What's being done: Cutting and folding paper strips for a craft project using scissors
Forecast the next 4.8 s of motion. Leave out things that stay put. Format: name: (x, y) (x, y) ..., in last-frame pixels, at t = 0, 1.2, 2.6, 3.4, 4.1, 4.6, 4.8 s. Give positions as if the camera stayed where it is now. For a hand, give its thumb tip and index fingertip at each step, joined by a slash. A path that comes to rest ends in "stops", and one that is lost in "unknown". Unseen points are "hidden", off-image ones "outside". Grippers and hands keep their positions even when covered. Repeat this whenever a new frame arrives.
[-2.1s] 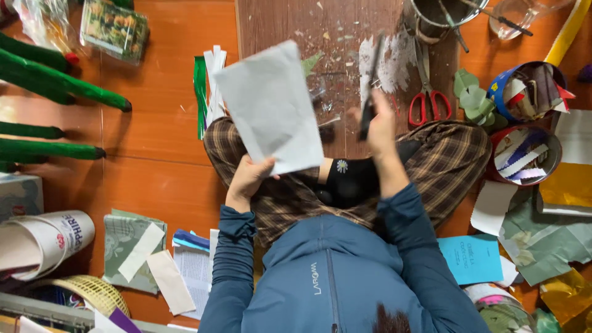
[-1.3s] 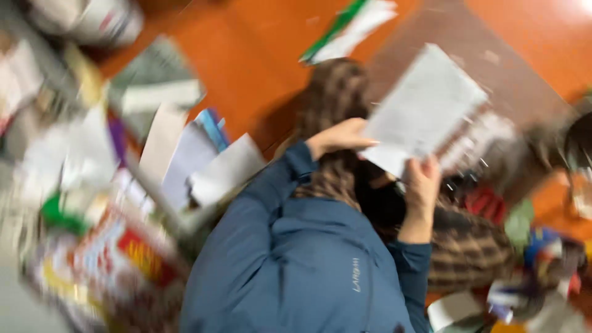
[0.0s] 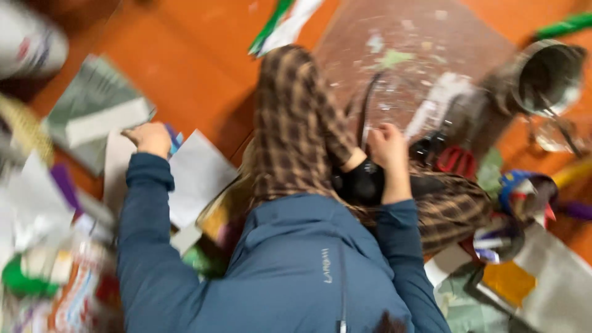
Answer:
thin white paper strip: hidden (461, 122) (470, 251) (470, 251) hidden hidden hidden
wide white paper strip: (447, 264) (447, 264) (494, 195) (396, 134) (352, 86) (357, 89) (359, 88)
blue printed paper: (426, 287) (426, 287) (426, 287) (435, 284) (435, 277) (464, 303) (522, 318)
left hand: (167, 127)/(158, 131) (421, 123)/(427, 117) (425, 153)/(422, 168) (423, 121)/(421, 147) (360, 70)/(376, 80) (367, 69)/(382, 76) (371, 68)/(387, 77)
right hand: (373, 130)/(378, 126) (450, 154)/(458, 146) (470, 216)/(475, 216) (419, 287)/(436, 301) (423, 293)/(440, 312) (467, 330)/(466, 331) (528, 332)/outside

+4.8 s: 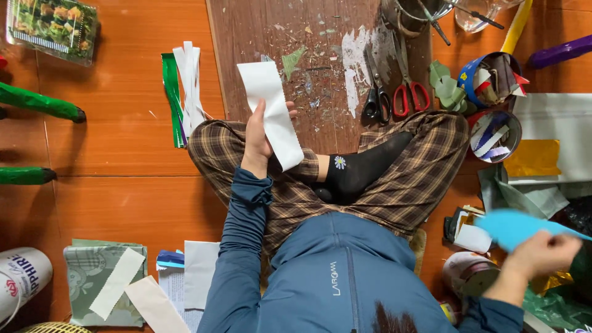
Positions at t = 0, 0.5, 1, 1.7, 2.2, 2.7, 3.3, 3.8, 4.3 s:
wide white paper strip: (271, 114) (282, 113) (276, 115) (291, 124) (305, 137) (305, 139) (303, 140) (303, 122) (303, 121)
blue printed paper: (523, 229) (338, 76) (311, 81) stops
left hand: (260, 99)/(281, 96) (272, 100)/(301, 102) (254, 94)/(282, 87) (271, 91)/(287, 79) (270, 119)/(306, 99) (294, 120)/(308, 118) (289, 129)/(300, 125) (290, 126)/(286, 123) (275, 120)/(286, 122)
right hand: (546, 233)/(550, 232) (364, 90)/(369, 75) (304, 147)/(304, 114) (319, 144)/(319, 143) (311, 117)/(320, 101) (311, 119)/(317, 105) (313, 119)/(311, 121) (322, 108)/(320, 110) (323, 111)/(322, 117)

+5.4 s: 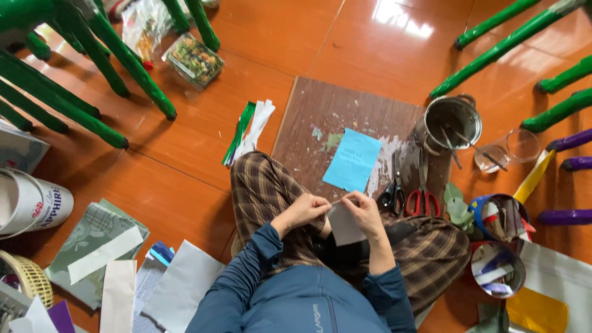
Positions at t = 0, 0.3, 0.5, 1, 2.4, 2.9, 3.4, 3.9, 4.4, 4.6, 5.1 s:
wide white paper strip: (345, 223) (354, 222) (340, 235) (345, 194) (340, 216) (340, 206) (335, 211) (340, 208) (341, 206) (340, 206) (345, 202)
left hand: (328, 208)/(330, 212) (326, 206)/(328, 206) (336, 223)/(337, 218) (339, 190)/(341, 194) (331, 213)/(341, 204) (339, 216)/(340, 214) (335, 204)/(337, 212) (337, 204)/(338, 213) (334, 204)/(337, 211) (334, 201)/(337, 210) (341, 200)/(342, 198)
right hand: (341, 201)/(341, 202) (351, 202)/(350, 204) (331, 210)/(332, 209) (358, 202)/(359, 199) (367, 221)/(354, 213) (346, 201)/(345, 197) (343, 201)/(345, 200) (340, 203)/(342, 199) (359, 191)/(351, 186) (345, 191)/(348, 193) (349, 188)/(354, 194)

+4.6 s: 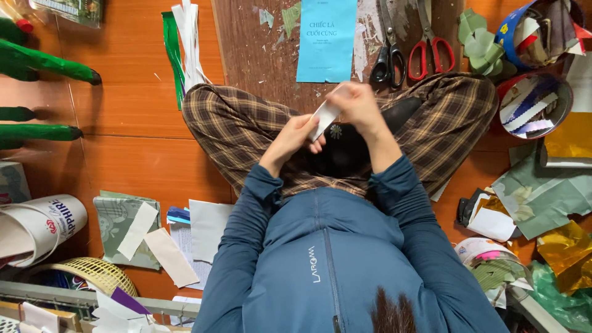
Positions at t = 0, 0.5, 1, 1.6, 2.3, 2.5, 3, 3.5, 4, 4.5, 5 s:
wide white paper strip: (324, 118) (328, 113) (335, 104) (327, 87) (311, 85) (311, 82) (310, 83) (307, 79) (302, 75) (289, 57) (298, 59)
blue printed paper: (327, 37) (327, 37) (327, 37) (327, 37) (320, 61) (312, 60) stops
red-handled scissors: (428, 41) (428, 41) (428, 41) (428, 41) (428, 41) (428, 41) (428, 41) (429, 48) (388, 58) (333, 86) (318, 102)
left hand: (316, 115)/(324, 122) (322, 111)/(324, 107) (317, 109)/(315, 116) (313, 96)/(317, 109) (319, 93)/(319, 99) (319, 92)/(319, 96) (321, 97)/(319, 96) (320, 94)/(316, 91) (313, 87)/(309, 86) (305, 68)/(301, 69) (313, 72)/(308, 72)
right hand: (322, 100)/(326, 101) (326, 95)/(334, 99) (340, 85)/(348, 89) (345, 89)/(336, 84) (337, 99)/(337, 68) (338, 100)/(336, 69) (408, 70)/(414, 56) (434, 40)/(450, 42) (382, 73)/(387, 58) (334, 103)/(337, 96) (321, 118)/(320, 108)

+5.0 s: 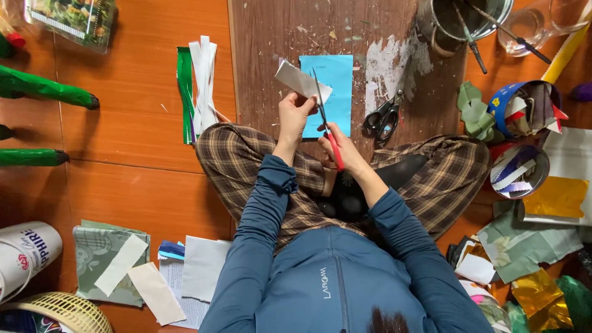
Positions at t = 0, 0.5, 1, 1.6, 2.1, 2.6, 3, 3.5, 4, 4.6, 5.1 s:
wide white paper strip: (303, 82) (305, 83) (307, 84) (312, 100) (314, 101) (309, 100) (309, 90) (318, 81) (323, 83) stops
red-handled scissors: (327, 126) (327, 124) (327, 125) (336, 120) (338, 120) (334, 120) (331, 121) stops
left hand: (316, 96)/(311, 95) (316, 97)/(313, 98) (318, 98)/(315, 97) (325, 102)/(320, 105) (327, 101)/(320, 103) (328, 101)/(322, 105) (327, 100)/(321, 101) (325, 98)/(313, 88) (324, 102)/(312, 80) (323, 107)/(318, 82) (323, 110)/(320, 88)

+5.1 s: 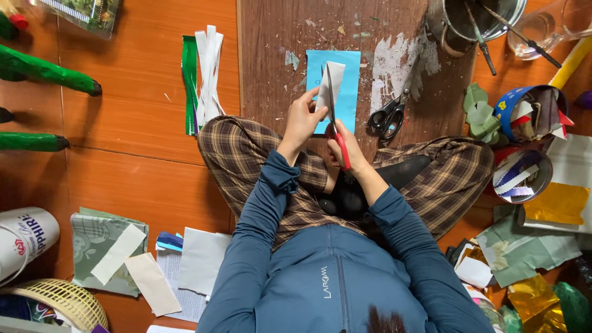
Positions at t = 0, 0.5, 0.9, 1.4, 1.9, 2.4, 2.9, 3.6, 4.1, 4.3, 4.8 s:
wide white paper strip: (329, 88) (327, 95) (326, 96) (322, 98) (326, 101) (320, 102) (328, 103) (329, 119) (330, 116) (324, 106) (324, 106)
left hand: (328, 111)/(325, 88) (326, 95)/(323, 98) (326, 96)/(321, 100) (322, 85)/(318, 90) (322, 88)/(318, 98) (315, 84)/(318, 96) (321, 87)/(323, 97) (329, 98)/(327, 98) (330, 95)/(325, 95) (328, 97)/(327, 94) (323, 102)/(323, 100)
right hand: (330, 142)/(325, 135) (327, 139)/(323, 131) (327, 140)/(323, 131) (327, 143)/(323, 130) (325, 138)/(320, 129) (322, 140)/(317, 134) (324, 136)/(325, 132) (329, 136)/(328, 128) (325, 131)/(323, 122) (327, 136)/(325, 127) (334, 140)/(331, 129)

